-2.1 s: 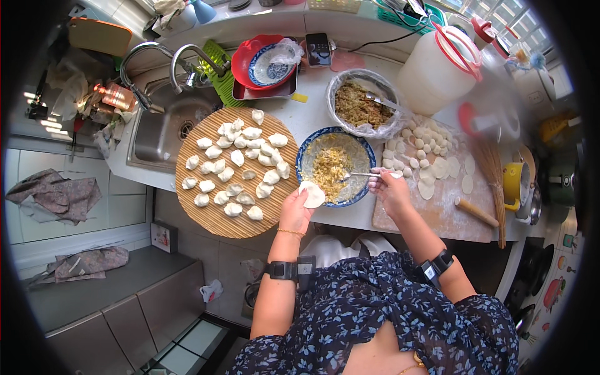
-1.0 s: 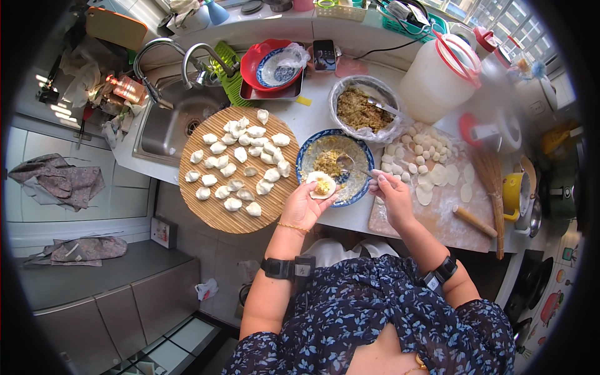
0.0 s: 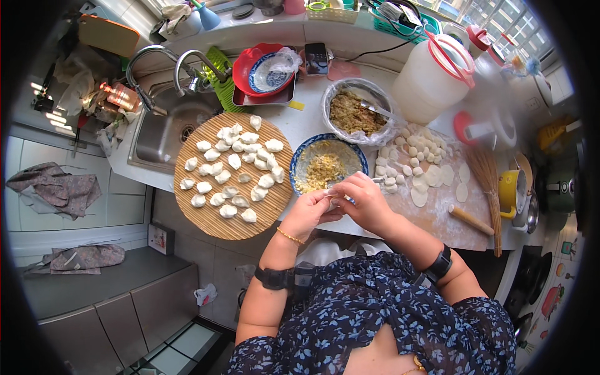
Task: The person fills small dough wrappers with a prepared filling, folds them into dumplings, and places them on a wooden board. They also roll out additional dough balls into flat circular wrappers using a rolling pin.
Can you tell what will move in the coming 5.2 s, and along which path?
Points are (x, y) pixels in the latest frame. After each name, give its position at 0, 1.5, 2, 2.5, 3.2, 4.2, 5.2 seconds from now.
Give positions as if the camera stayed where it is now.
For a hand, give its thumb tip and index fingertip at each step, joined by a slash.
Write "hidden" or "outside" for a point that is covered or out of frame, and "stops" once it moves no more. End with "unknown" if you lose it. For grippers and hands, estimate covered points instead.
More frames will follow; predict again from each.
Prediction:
metal spoon: (375, 179) (375, 179) (375, 179) (375, 179) (375, 179) (375, 179) (328, 183)
round dumpling wrapper: (330, 197) (317, 193) (317, 198) (281, 210) (229, 198) (233, 177) (233, 177)
round dumpling wrapper: (419, 196) (419, 196) (419, 196) (419, 196) (419, 196) (417, 198) (296, 219)
left hand: (330, 197)/(340, 194) (318, 195)/(318, 189) (298, 187)/(322, 193) (281, 205)/(296, 205) (235, 198)/(237, 196) (398, 208)/(396, 211) (287, 216)/(294, 209)
right hand: (338, 200)/(336, 195) (331, 196)/(328, 190) (316, 207)/(313, 182) (285, 207)/(282, 206) (353, 197)/(348, 193) (416, 196)/(419, 198) (335, 188)/(333, 184)

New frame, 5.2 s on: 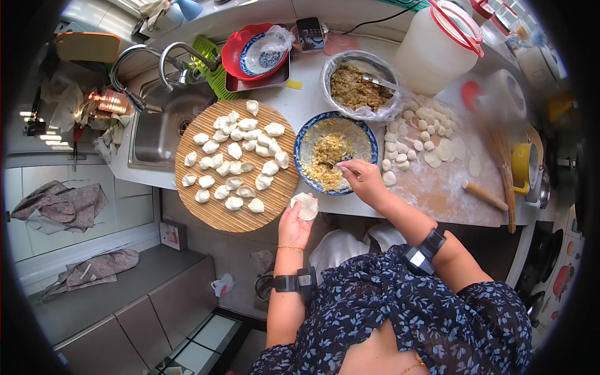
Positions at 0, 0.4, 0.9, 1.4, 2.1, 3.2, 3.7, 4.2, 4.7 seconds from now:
metal spoon: (336, 166) (345, 163) (350, 157) (371, 157) (356, 163) stops
round dumpling wrapper: (305, 205) (303, 196) (329, 159) (326, 160) (347, 176) (343, 175) (347, 177) (347, 187) (307, 191)
left hand: (296, 202)/(302, 194) (296, 192)/(302, 183) (308, 153)/(322, 144) (309, 155)/(322, 147) (337, 172)/(348, 162) (344, 179)/(340, 174) (344, 180)/(342, 174) (326, 176)/(350, 178) (305, 188)/(321, 187)
right hand: (344, 169)/(341, 165) (354, 158)/(347, 158) (366, 170)/(363, 162) (384, 178)/(380, 166) (358, 187)/(355, 180) (357, 173)/(357, 167) (355, 179)/(355, 173) (345, 192)/(341, 168) (311, 188)/(305, 182)

